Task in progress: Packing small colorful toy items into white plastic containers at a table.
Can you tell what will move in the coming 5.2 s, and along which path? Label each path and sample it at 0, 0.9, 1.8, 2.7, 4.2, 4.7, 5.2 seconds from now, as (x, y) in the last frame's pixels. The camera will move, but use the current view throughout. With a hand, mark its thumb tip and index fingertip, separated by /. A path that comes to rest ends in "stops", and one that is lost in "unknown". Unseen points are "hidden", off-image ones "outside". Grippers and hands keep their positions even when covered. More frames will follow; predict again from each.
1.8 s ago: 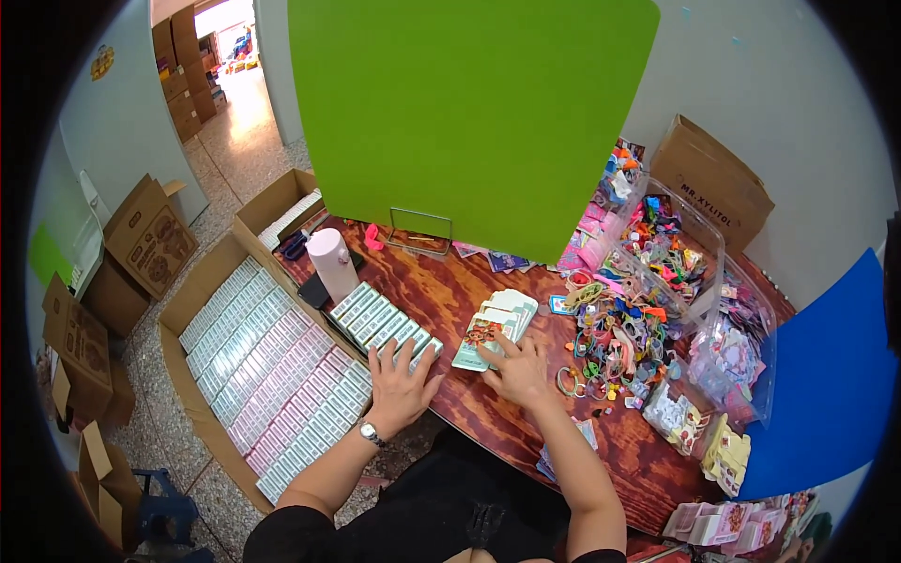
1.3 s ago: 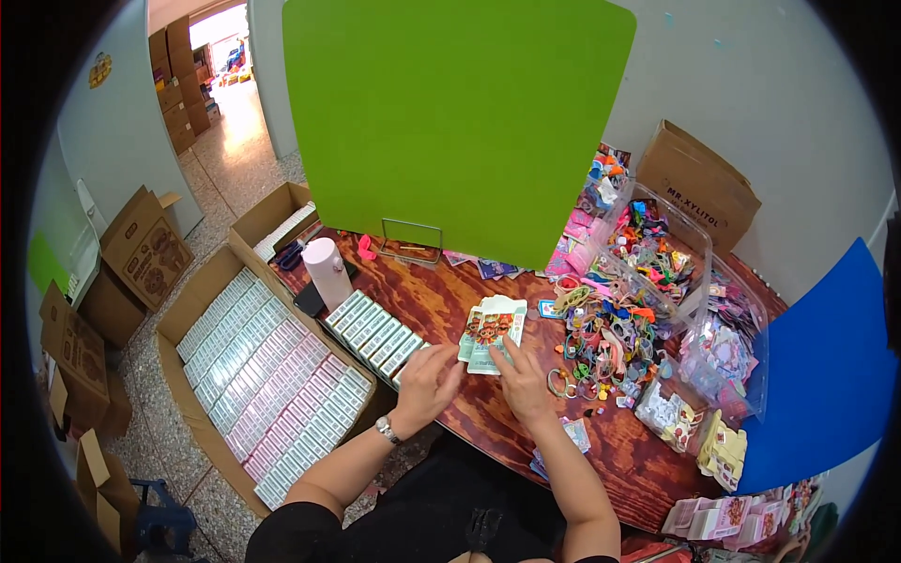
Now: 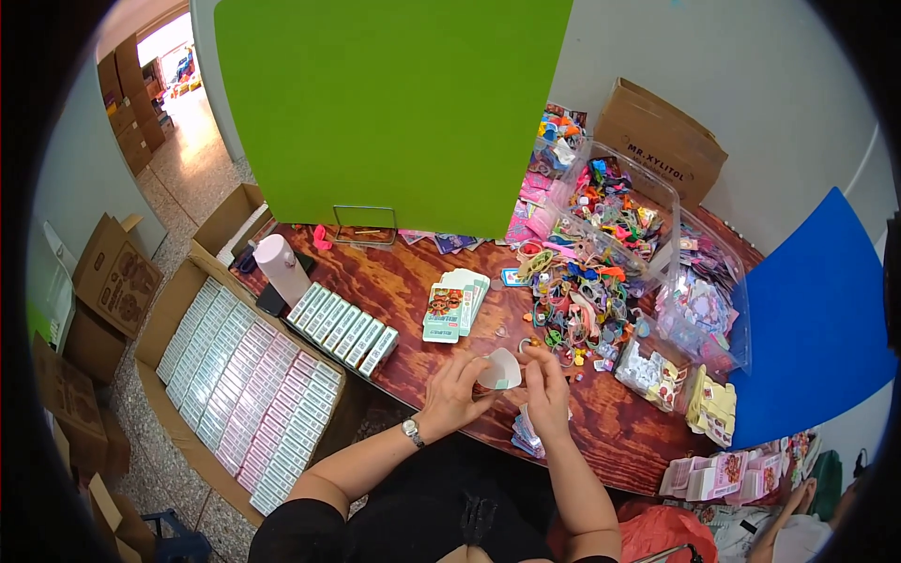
mint-green printed carton: (497, 372) (478, 377) (499, 368) (491, 385) (490, 383) (482, 380) (481, 394)
blue and pink sticker packet: (527, 426) (527, 426) (527, 426) (557, 405) (522, 361) hidden hidden
left hand: (491, 394)/(487, 363) (487, 396)/(481, 349) (495, 401)/(479, 347) (495, 411)/(488, 360) (492, 402)/(483, 365) (485, 400)/(470, 359) (483, 412)/(474, 367)
right hand: (521, 368)/(514, 360) (503, 391)/(504, 371) (518, 379)/(526, 356) (556, 401)/(564, 392) (514, 396)/(512, 378) (557, 358)/(553, 341) (559, 348)/(553, 339)

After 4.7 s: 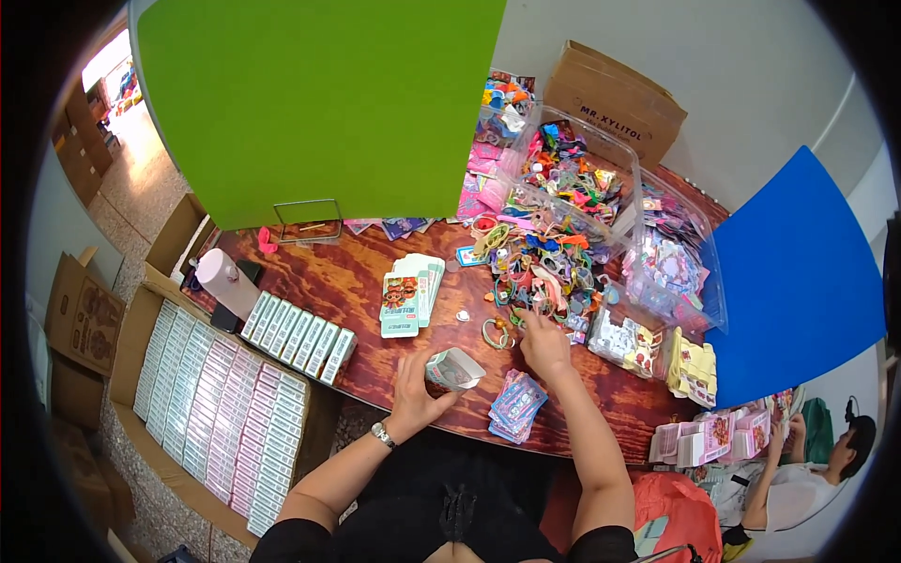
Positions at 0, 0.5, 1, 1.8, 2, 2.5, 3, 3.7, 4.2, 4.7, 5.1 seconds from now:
multicolored toy bracelet: (497, 334) (497, 334) (497, 330) (454, 359) (454, 365) hidden hidden hidden hidden hidden hidden
right hand: (528, 335)/(522, 317) (528, 325)/(522, 317) (497, 342)/(494, 330) (472, 356)/(456, 340) (472, 352)/(457, 336) (484, 346)/(470, 325) (637, 314)/(637, 305) (650, 327)/(654, 325) (608, 332)/(616, 326) (610, 326)/(617, 320) (598, 321)/(608, 319)

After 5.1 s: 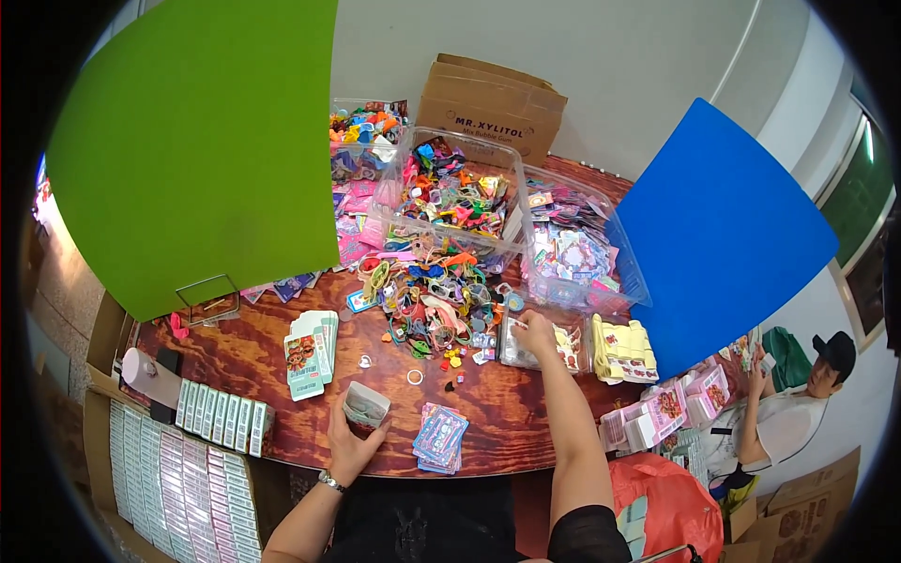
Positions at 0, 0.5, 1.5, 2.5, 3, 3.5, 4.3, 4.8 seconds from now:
mint-green printed carton: (365, 408) (374, 407) (373, 404) (368, 415) (365, 414) (367, 413) (361, 411) (259, 411)
left hand: (382, 424)/(349, 391) (389, 423)/(355, 391) (398, 423)/(354, 390) (396, 429)/(346, 387) (393, 426)/(332, 388) (395, 426)/(333, 390) (384, 429)/(338, 387) (281, 415)/(264, 386)
right hand: (511, 329)/(521, 324) (525, 315)/(530, 310) (395, 416)/(388, 400) (380, 419)/(372, 406) (382, 420)/(368, 409) (385, 418)/(379, 404) (385, 420)/(367, 400) (332, 393)/(315, 375)

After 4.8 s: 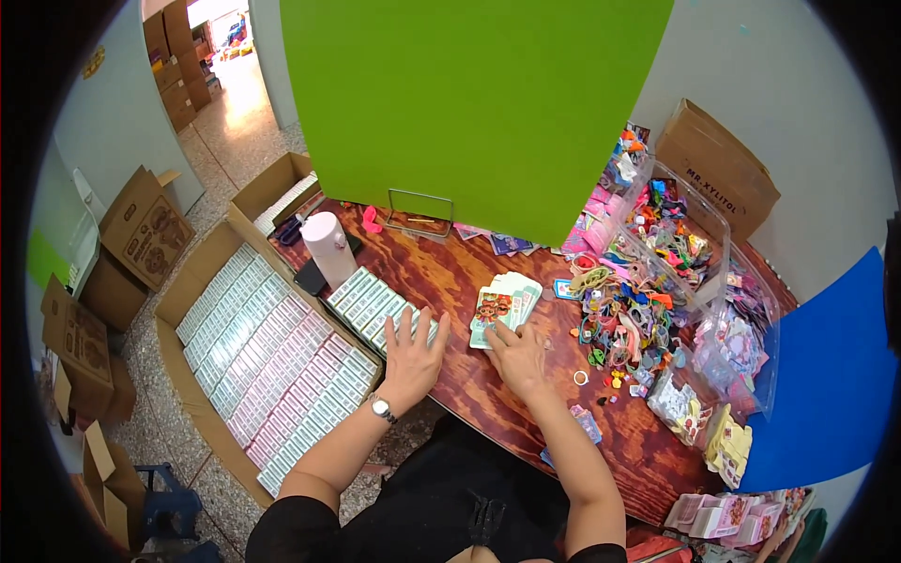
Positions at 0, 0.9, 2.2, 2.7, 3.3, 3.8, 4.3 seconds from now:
mint-green printed carton: (428, 335) (439, 356) stops
mint-green printed carton: (491, 315) (515, 359) (536, 396) (530, 396) stops
left hand: (441, 349)/(445, 317) (539, 380)/(510, 333) (534, 416)/(537, 378) (529, 416)/(529, 362) (526, 411)/(527, 361) (534, 431)/(525, 360) (532, 419)/(522, 373)
right hand: (494, 354)/(489, 331) (517, 421)/(511, 407) (553, 392)/(548, 383) (544, 401)/(543, 387) (534, 411)/(543, 388) (542, 397)/(540, 377) (623, 355)/(624, 343)

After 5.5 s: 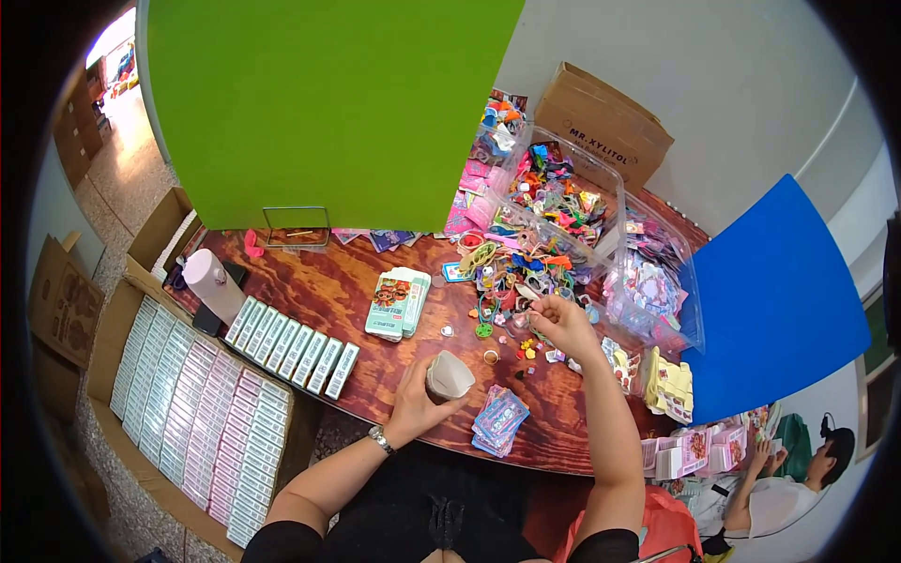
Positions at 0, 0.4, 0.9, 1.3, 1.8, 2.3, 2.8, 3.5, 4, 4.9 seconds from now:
mint-green printed carton: (448, 379) (458, 359) (440, 360) (435, 372) (464, 366) (507, 350) (517, 370) (526, 421) (527, 434) (525, 432)
blue and pink sticker packet: (501, 417) (501, 417) (501, 417) (501, 417) (510, 412) (556, 417) (565, 455) (575, 506) (582, 517) (607, 505)
pink cord loop toy: (524, 320) (494, 345) (494, 342) (468, 327) (468, 327) hidden hidden hidden hidden hidden
left hand: (465, 400)/(438, 356) (473, 382)/(444, 350) (452, 385)/(422, 347) (452, 394)/(425, 354) (481, 395)/(467, 353) (521, 382)/(515, 332) (528, 400)/(522, 345) (533, 450)/(534, 395) (530, 465)/(535, 412) (525, 461)/(534, 422)
right hand: (532, 316)/(537, 316) (502, 332)/(501, 324) (503, 334)/(501, 323) (502, 371)/(511, 354) (507, 403)/(517, 394) (549, 404)/(548, 399) (557, 437)/(556, 430) (564, 475)/(563, 465) (571, 492)/(572, 480) (588, 487)/(593, 477)

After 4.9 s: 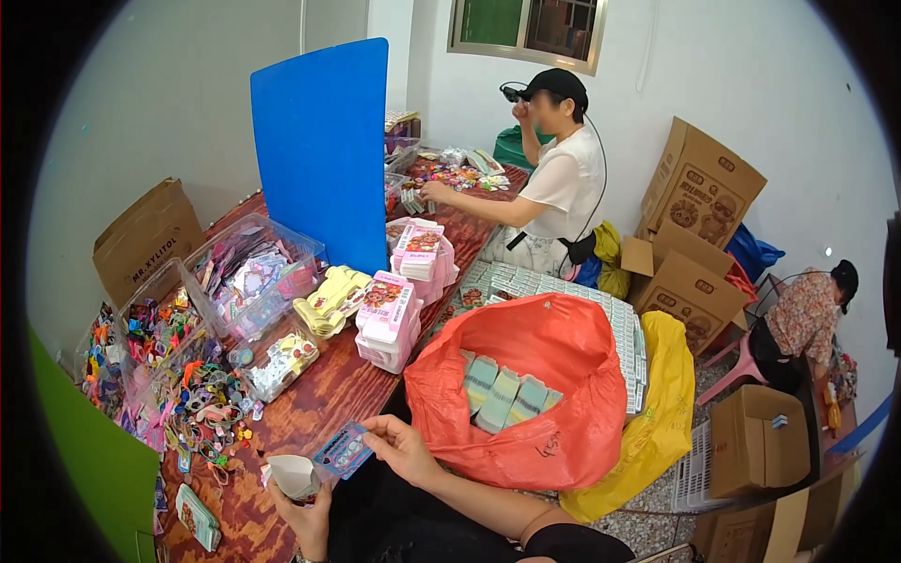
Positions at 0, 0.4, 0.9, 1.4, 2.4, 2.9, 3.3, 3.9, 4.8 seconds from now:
mint-green printed carton: (293, 477) (292, 477) (297, 477) (285, 483) (275, 496) (290, 474) (291, 480) (307, 478) (315, 474)
blue and pink sticker packet: (343, 450) (344, 447) (344, 433) (318, 435) hidden hidden hidden hidden hidden
left hand: (325, 484)/(285, 467) (324, 484)/(283, 465) (330, 486)/(286, 465) (321, 486)/(279, 468) (302, 496)/(269, 482) (305, 479)/(283, 459) (324, 477)/(287, 461) (335, 475)/(297, 461) (340, 472)/(306, 459)
right hand: (365, 437)/(359, 427) (367, 436)/(361, 425) (372, 426)/(366, 414) (356, 425)/(353, 411) (286, 488)/(266, 477) (312, 484)/(298, 467) (311, 485)/(307, 476) (323, 478)/(325, 474) (331, 478)/(326, 465)

